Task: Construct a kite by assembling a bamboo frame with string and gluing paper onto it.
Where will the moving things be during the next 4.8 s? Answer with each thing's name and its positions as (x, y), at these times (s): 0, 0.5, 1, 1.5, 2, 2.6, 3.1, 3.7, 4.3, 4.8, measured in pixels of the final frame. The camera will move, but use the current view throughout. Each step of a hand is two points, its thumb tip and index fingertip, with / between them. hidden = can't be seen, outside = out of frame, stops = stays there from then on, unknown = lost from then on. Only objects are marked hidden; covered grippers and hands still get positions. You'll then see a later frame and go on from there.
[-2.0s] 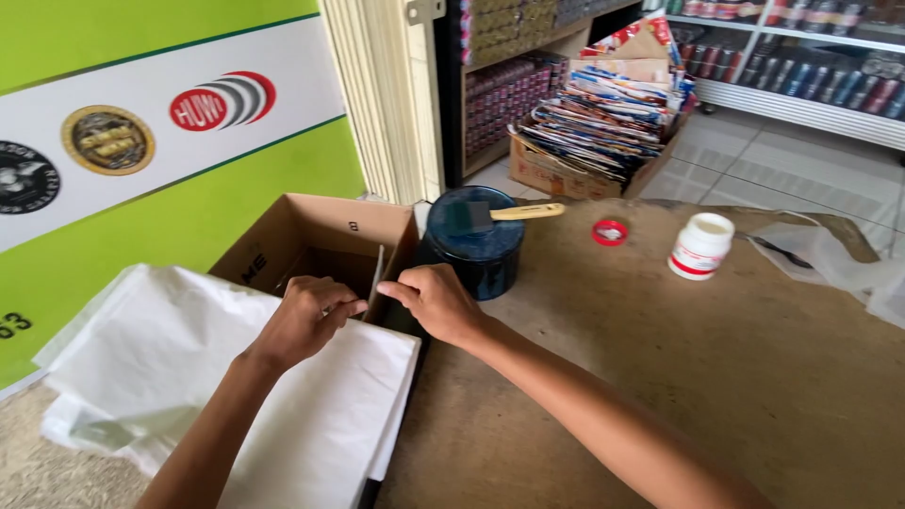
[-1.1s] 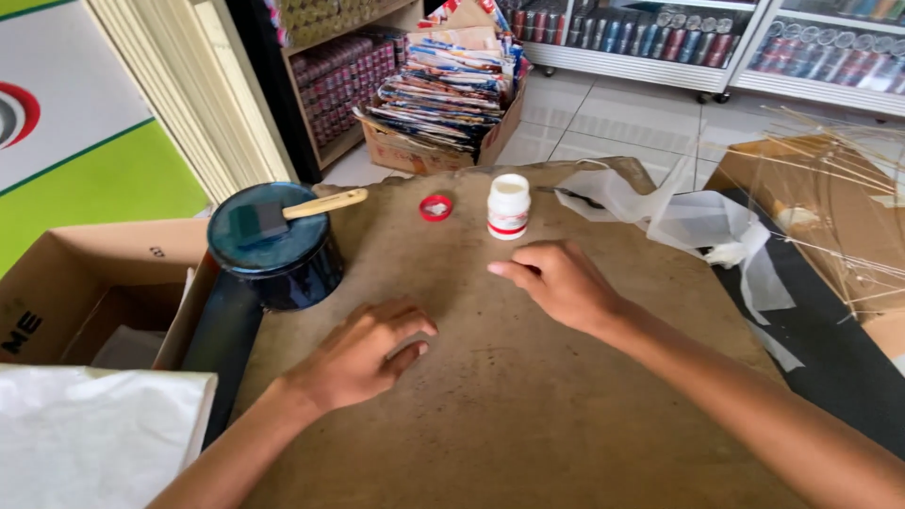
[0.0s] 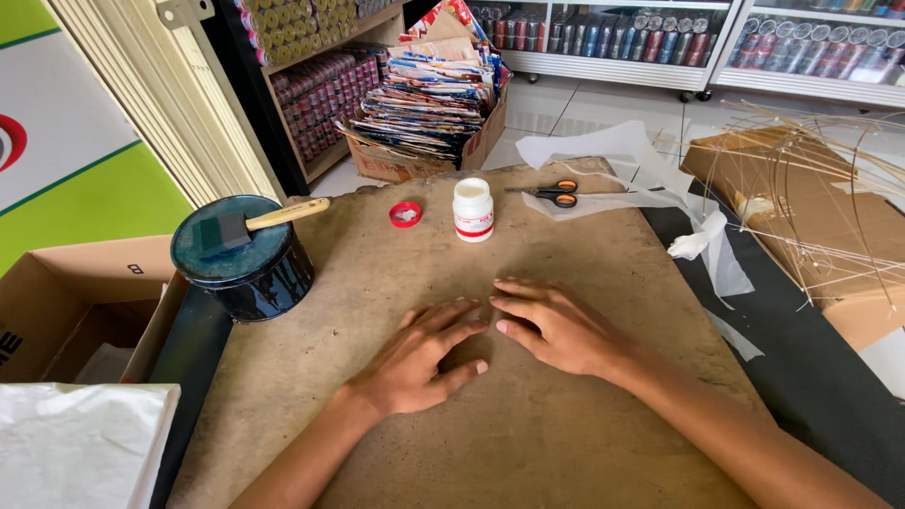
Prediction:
white tissue paper scraps: (608, 158) (608, 158) (585, 187) (583, 197) (591, 204) (601, 219) (615, 236) (616, 241) (626, 227) (625, 225)
left hand: (479, 364)/(487, 328) (472, 364)/(482, 329) (468, 367)/(480, 331) (465, 364)/(477, 328) (478, 352)/(482, 323) (583, 241)/(593, 213) (604, 238)/(612, 229) (603, 242)/(612, 235) (610, 218)/(619, 197) (609, 215)/(625, 190)
right hand: (505, 322)/(485, 296) (517, 293)/(513, 292) (595, 206)/(585, 155) (598, 203)/(589, 179) (628, 211)/(603, 191) (615, 244)/(606, 247) (622, 249)/(614, 239) (615, 263)/(612, 235) (633, 243)/(633, 233) (637, 242)/(633, 220)

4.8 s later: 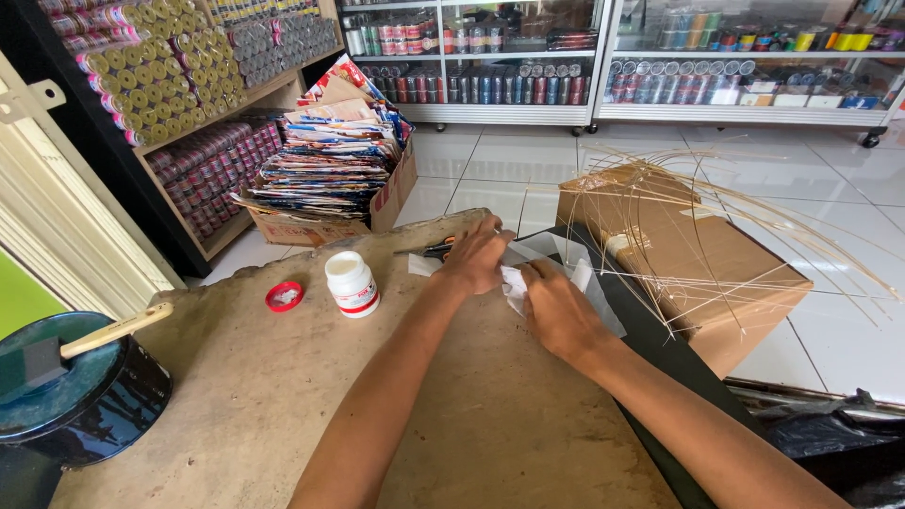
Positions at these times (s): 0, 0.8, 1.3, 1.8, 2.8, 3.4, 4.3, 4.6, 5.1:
white tissue paper scraps: (515, 277) (513, 275) (514, 275) (496, 287) (492, 292) (446, 320) (396, 355) (566, 334) (609, 305)
left hand: (501, 267)/(513, 240) (515, 255)/(515, 233) (505, 257)/(513, 249) (477, 293)/(485, 279) (491, 278)/(489, 264) (441, 302)/(442, 296) (378, 365)/(393, 326) (406, 339)/(414, 318) (447, 285)/(450, 271)
right hand: (526, 294)/(520, 271) (505, 275)/(511, 244) (516, 271)/(516, 265) (509, 273)/(511, 272) (493, 297)/(491, 268) (446, 312)/(445, 304) (385, 361)/(379, 352) (484, 319)/(482, 317) (560, 310)/(551, 295)

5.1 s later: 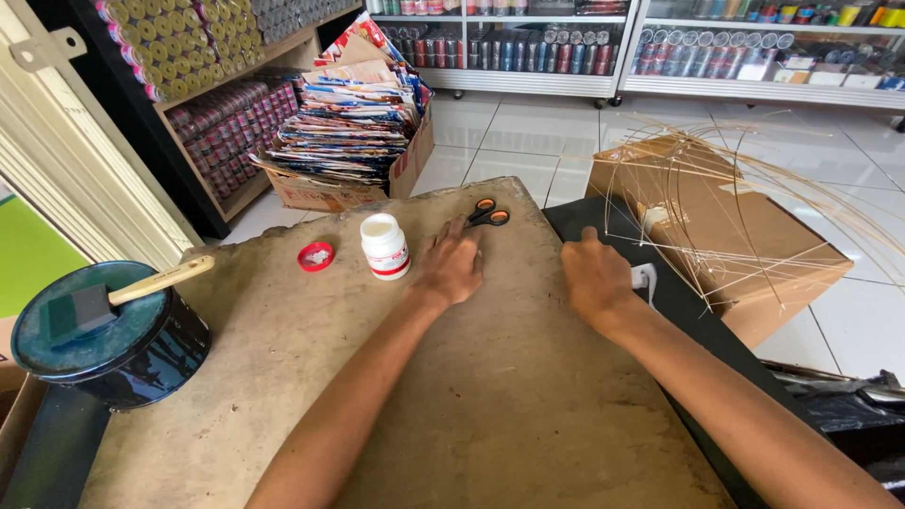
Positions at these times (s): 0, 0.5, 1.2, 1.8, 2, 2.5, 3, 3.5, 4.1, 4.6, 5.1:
white tissue paper scraps: (636, 280) (644, 282) (599, 261) (599, 261) (599, 261) (599, 261) (599, 261) hidden hidden hidden hidden
black and orange scissors: (481, 216) (480, 219) (484, 226) (475, 224) (492, 223) (489, 227) (489, 246) hidden hidden hidden hidden
white glue jar with red label: (385, 247) (385, 247) (385, 247) (378, 246) (377, 240) (366, 252) stops
left hand: (477, 253)/(479, 241) (475, 249)/(468, 236) (440, 275)/(434, 270) (396, 273)/(361, 247) (392, 267)/(366, 240) (386, 272)/(353, 245) (324, 348)/(329, 348) outside outside outside outside
right hand: (589, 282)/(580, 268) (559, 277)/(578, 276) (520, 264)/(528, 258) (474, 246)/(468, 231) (492, 240)/(489, 232) (488, 246)/(487, 231) (403, 306)/(410, 307) outside outside outside outside

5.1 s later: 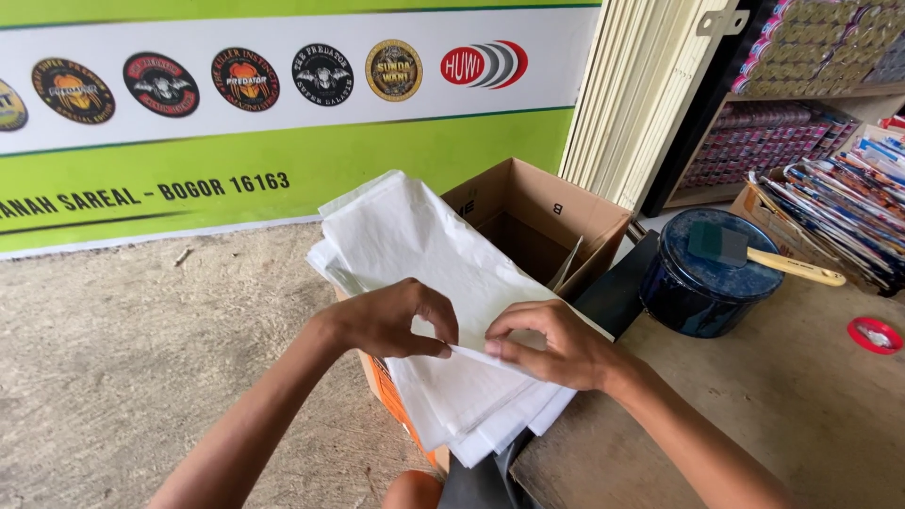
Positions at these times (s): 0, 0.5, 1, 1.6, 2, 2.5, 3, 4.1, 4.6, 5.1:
large white tissue paper sheet: (445, 283) (445, 270) (466, 269) (504, 219) (522, 220) (525, 220) (536, 226) (634, 255) (642, 251) (643, 234)
left hand: (450, 358)/(460, 355) (461, 345)/(460, 327) (454, 300)/(462, 269) (496, 181)/(508, 176) (534, 182)/(539, 177) (494, 250)/(516, 250) (484, 261)/(509, 267) (487, 195)/(461, 193) (526, 156)/(525, 153) (510, 89)/(514, 77)
right hand: (486, 353)/(484, 352) (467, 328)/(471, 322) (500, 279)/(493, 269) (549, 229)/(563, 209) (552, 221)/(567, 193) (562, 193)/(562, 191) (582, 178)/(582, 185) (775, 159)/(769, 172) (782, 186)/(781, 201) (837, 163)/(834, 171)

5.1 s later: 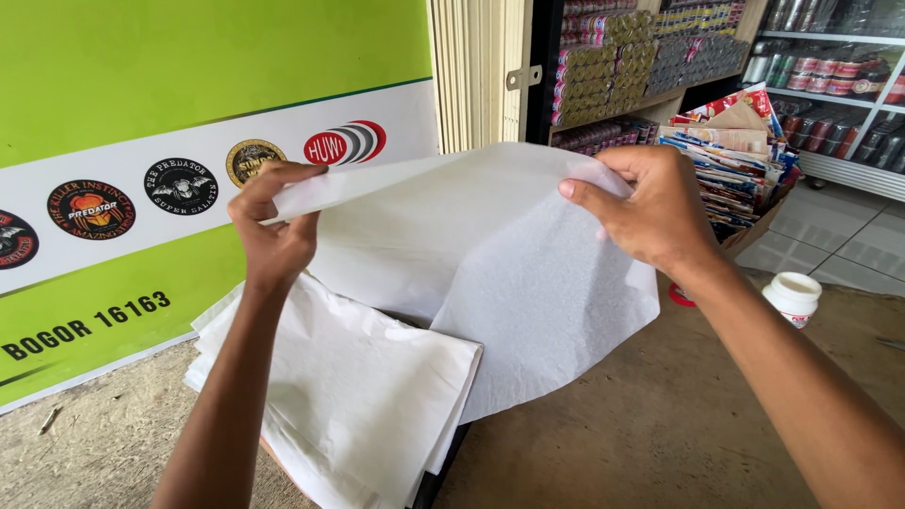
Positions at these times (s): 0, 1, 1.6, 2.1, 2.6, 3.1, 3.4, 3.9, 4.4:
large white tissue paper sheet: (481, 269) (639, 305) (801, 386) (799, 442) (805, 458) (762, 482) (764, 481) (782, 479) (774, 479)
left hand: (326, 182)/(324, 173) (419, 138)/(446, 123) (672, 163)/(660, 183) (693, 248)/(679, 261) (702, 281)/(680, 280) (709, 293)/(681, 229) (751, 357)/(760, 317) (771, 350)/(764, 338) (756, 334)/(748, 325)
right hand: (574, 187)/(576, 193) (770, 188)/(780, 177) outside outside outside (879, 362)/(854, 351) (864, 363)/(834, 355) (903, 381)/(883, 337) (901, 409)/outside

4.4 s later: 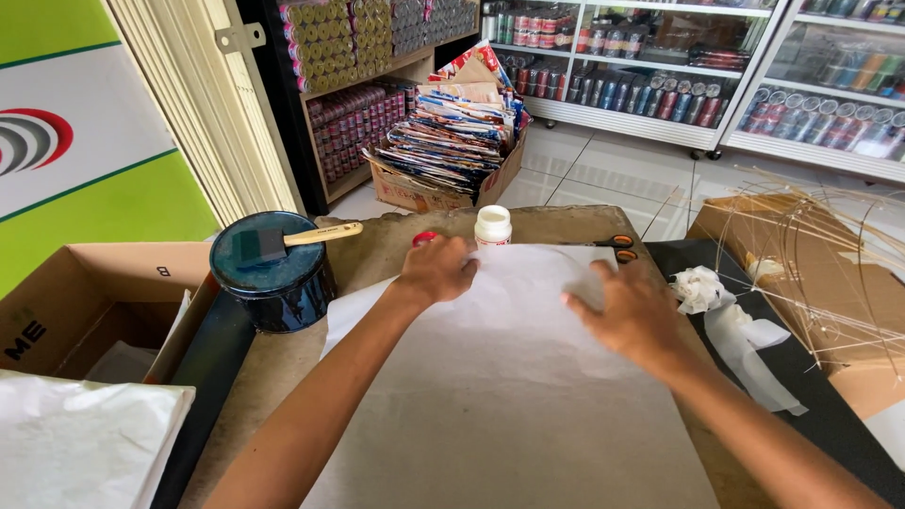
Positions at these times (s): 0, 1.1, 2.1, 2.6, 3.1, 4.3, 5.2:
large white tissue paper sheet: (509, 382) (540, 373) (528, 386) (512, 390) (506, 397) (553, 405) (561, 406)
left hand: (476, 265)/(474, 258) (462, 280)/(467, 260) (463, 258)/(460, 247) (414, 257)/(414, 245) (477, 290)/(485, 260) (532, 346)/(527, 299) (531, 375)/(526, 316)
right hand: (564, 296)/(591, 270) (597, 282)/(591, 259) (536, 275)/(524, 260) (590, 315)/(579, 285) (560, 286)/(550, 275) (613, 263)/(604, 254) (627, 312)/(621, 290)

